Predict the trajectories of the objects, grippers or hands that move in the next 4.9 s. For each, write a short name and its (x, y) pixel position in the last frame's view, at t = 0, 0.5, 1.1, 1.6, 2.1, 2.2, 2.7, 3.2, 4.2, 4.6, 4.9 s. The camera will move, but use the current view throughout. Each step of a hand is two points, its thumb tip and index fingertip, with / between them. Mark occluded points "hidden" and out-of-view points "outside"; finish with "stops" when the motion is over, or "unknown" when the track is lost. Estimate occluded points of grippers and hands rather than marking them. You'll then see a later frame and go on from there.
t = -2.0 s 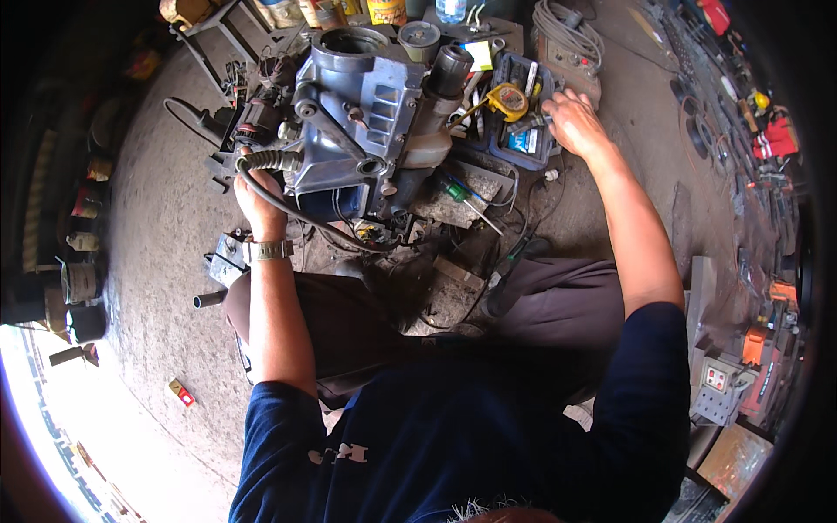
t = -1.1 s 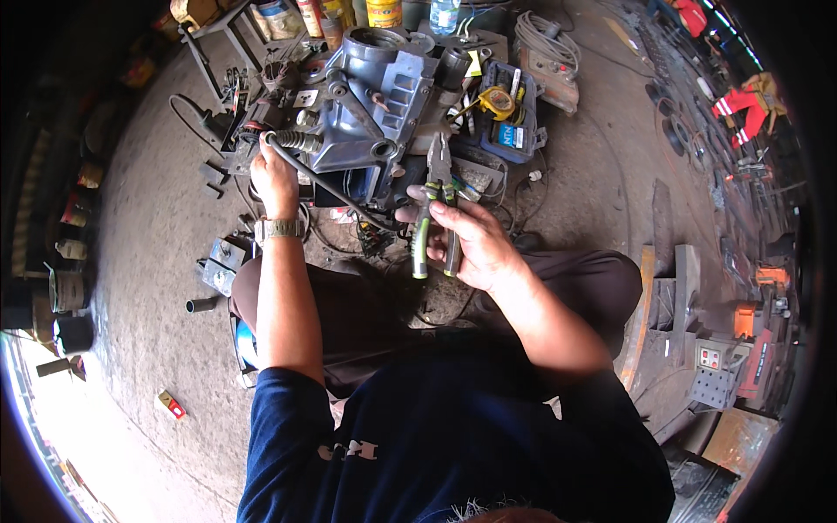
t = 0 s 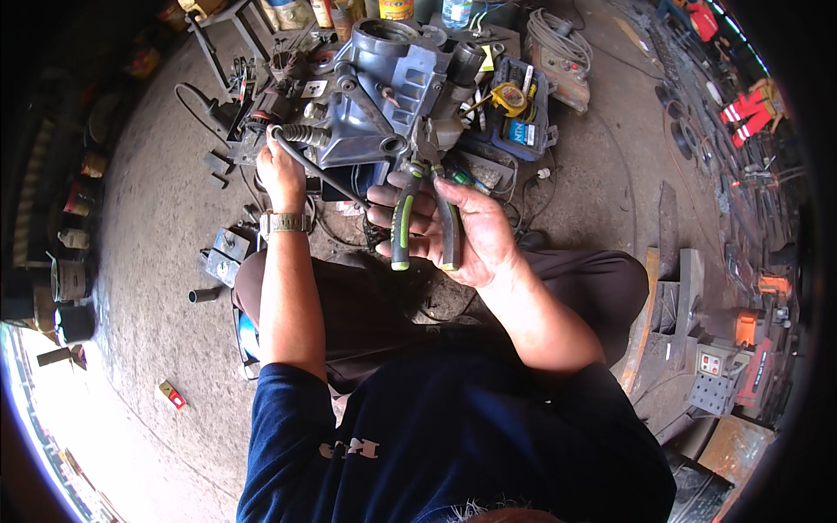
green and black combination pliers: (424, 180) (437, 177) (436, 179) (450, 159) (452, 157) (451, 156) (449, 154) (453, 150) (467, 248) (441, 218) (438, 183)
left hand: (276, 130)/(286, 148) (280, 142)/(280, 138) (282, 146)/(274, 132) (283, 141)/(276, 128) (282, 141)/(281, 133) (281, 144)/(277, 134) (280, 146)/(277, 136) (280, 151)/(273, 136) (274, 134)/(268, 120) (284, 135)/(283, 129) (286, 117)/(299, 137)
right hand: (445, 174)/(393, 178) (462, 170)/(397, 159) (446, 196)/(413, 183) (458, 173)/(432, 166) (459, 171)/(436, 161) (454, 168)/(434, 160) (444, 166)/(437, 162) (445, 158)/(449, 160) (453, 262)/(448, 251) (434, 243)/(424, 234) (444, 211)/(419, 200)

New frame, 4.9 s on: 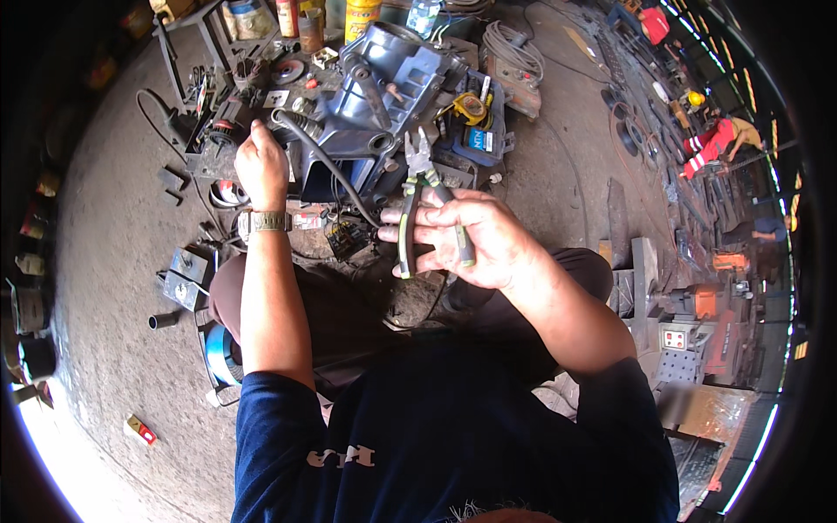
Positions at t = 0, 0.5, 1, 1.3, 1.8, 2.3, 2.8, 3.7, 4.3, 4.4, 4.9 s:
green and black combination pliers: (424, 183) (429, 159) (435, 157) (432, 159) (453, 163) (454, 139) (460, 127) (461, 132) (506, 164) (513, 153) (485, 133)
left hand: (258, 122)/(268, 144) (263, 124)/(274, 142) (265, 135)/(268, 136) (263, 129)/(270, 143) (262, 121)/(274, 141) (263, 126)/(273, 143) (270, 138)/(271, 136) (262, 131)/(277, 151) (240, 164)/(242, 168) (235, 155)/(239, 161) (225, 169)/(223, 163)
right hand: (431, 209)/(404, 201) (456, 176)/(425, 178) (461, 169)/(421, 172) (452, 175)/(425, 176) (469, 190)/(447, 178) (482, 160)/(444, 154) (492, 136)/(447, 146) (461, 139)/(448, 150) (514, 185)/(503, 162) (526, 168)/(504, 140) (501, 123)/(486, 109)

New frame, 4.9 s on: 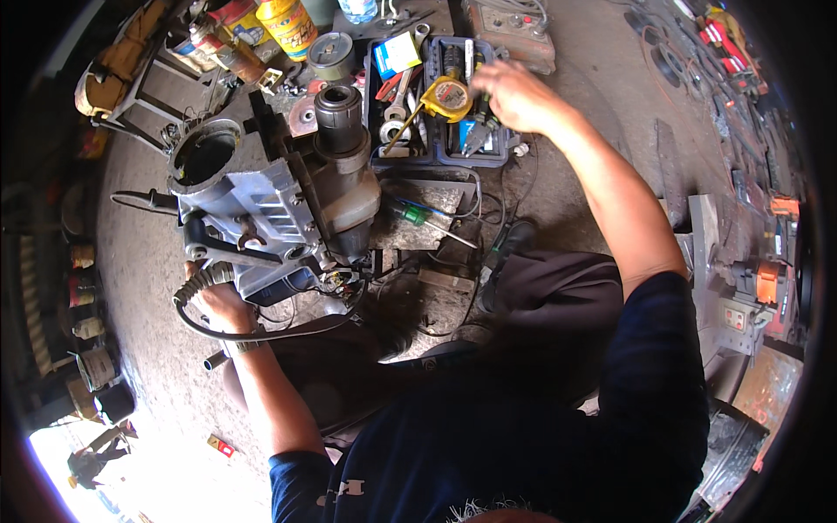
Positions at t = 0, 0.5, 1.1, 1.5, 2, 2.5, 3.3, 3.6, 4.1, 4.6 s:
yellow tape measure: (447, 97) (462, 79) (460, 72) (457, 65) stops
blue and yellow Nitto box: (396, 55) (396, 55) (394, 55) (400, 48) (401, 38) (446, 48) (453, 44) stops
long silver combination wrench: (405, 78) (405, 78) (405, 78) (405, 78) (405, 78) (405, 78) (418, 75) (421, 75) (422, 50) (422, 50)
red-handled pliers: (388, 88) (388, 88) (388, 88) (388, 88) (388, 88) (388, 88) (413, 93) (413, 93) hidden hidden
left hand: (201, 263)/(200, 252) (215, 273)/(208, 270) (216, 276)/(203, 272) (219, 280)/(199, 275) (220, 278)/(209, 285) (204, 284)/(207, 282) (199, 284)/(206, 278) (196, 281)/(197, 275) (200, 282)/(186, 272) (202, 284)/(187, 274)
right hand: (498, 100)/(474, 86) (463, 94)/(441, 79) (414, 76)/(388, 48) (420, 56)/(407, 35) (398, 65)/(401, 37) (456, 67)/(439, 40) (435, 79)/(415, 87) (429, 80)/(415, 87) (389, 120)/(388, 105) (394, 93)/(377, 78)

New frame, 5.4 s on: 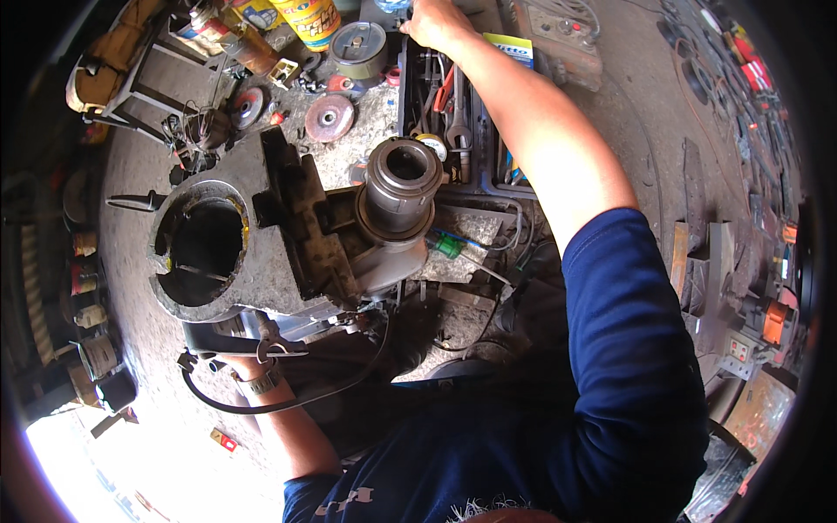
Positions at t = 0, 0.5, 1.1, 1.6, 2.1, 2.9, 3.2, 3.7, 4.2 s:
small roll of tape: (432, 146) (432, 146) (432, 146) (450, 153) (424, 59) stops
left hand: (213, 314)/(194, 300) (210, 310)/(190, 298) (208, 310)/(190, 298) (209, 302)/(191, 291) (210, 302)/(193, 291) (211, 297)/(190, 289) (221, 293)/(198, 289) (215, 297)/(192, 288) (236, 286)/(211, 288)
right hand: (413, 18)/(420, 15) (435, 98)/(429, 99) (433, 99)/(427, 100) (452, 153)/(439, 135) (423, 58)/(436, 59) (459, 263)/(459, 253) (470, 219)/(470, 210) (453, 128)/(455, 129) (415, 114)/(416, 119)

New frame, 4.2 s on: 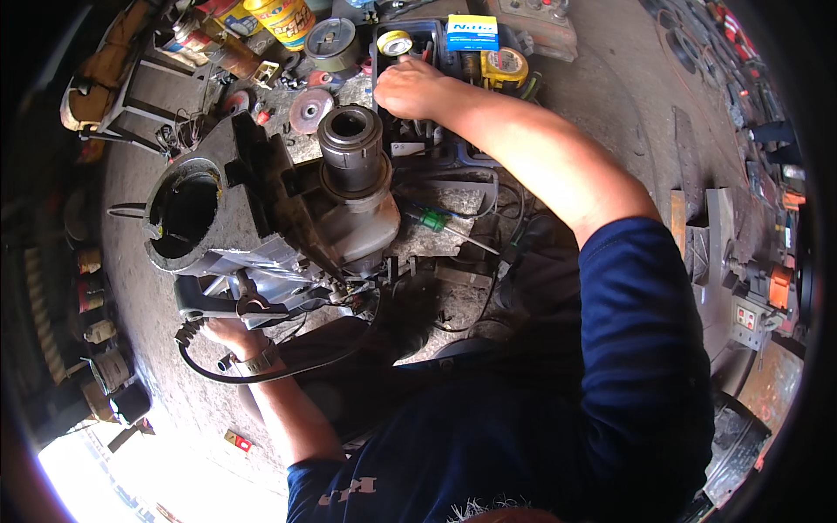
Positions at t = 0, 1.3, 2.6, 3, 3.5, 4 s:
open-end wrench: hidden (375, 251) (336, 246) (335, 245) (447, 235) (380, 250)
left hand: (234, 278)/(210, 283) (209, 252)/(209, 245) (219, 246)/(201, 237) (224, 241)/(199, 231) (199, 228)/(219, 225) (194, 232)/(220, 230)
right hand: (391, 101)/(394, 105) (403, 220)/(394, 203) (368, 199)/(372, 183) (354, 199)/(379, 184) (469, 200)/(481, 189) (393, 226)/(396, 228)

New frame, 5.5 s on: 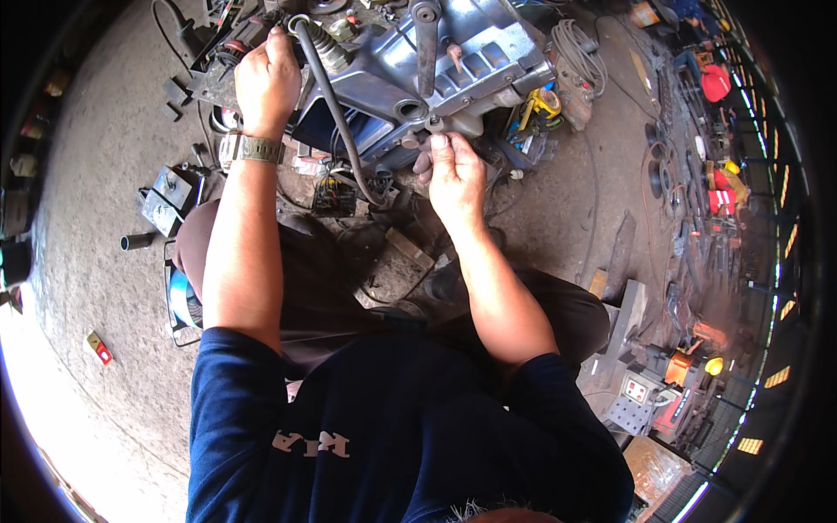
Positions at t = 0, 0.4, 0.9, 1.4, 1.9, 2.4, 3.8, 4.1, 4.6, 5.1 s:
open-end wrench: (437, 133) (441, 134) (449, 134) (462, 137) (462, 137) (456, 136) (451, 136) (450, 136) (484, 123) (428, 153)
left hand: (284, 38)/(283, 42) (286, 40)/(283, 45) (289, 33)/(290, 51) (288, 37)/(287, 46) (288, 39)/(287, 44) (289, 38)/(287, 45) (279, 54)/(276, 43) (279, 42)/(282, 53) (308, 34)/(302, 37) (300, 35)/(296, 34)
right hand: (436, 133)/(422, 147) (440, 136)/(440, 151) (450, 142)/(451, 149) (475, 150)/(473, 137) (475, 147)/(474, 137) (463, 149)/(466, 141) (457, 139)/(461, 145) (454, 128)/(460, 156) (494, 118)/(508, 130) (429, 172)/(421, 171)

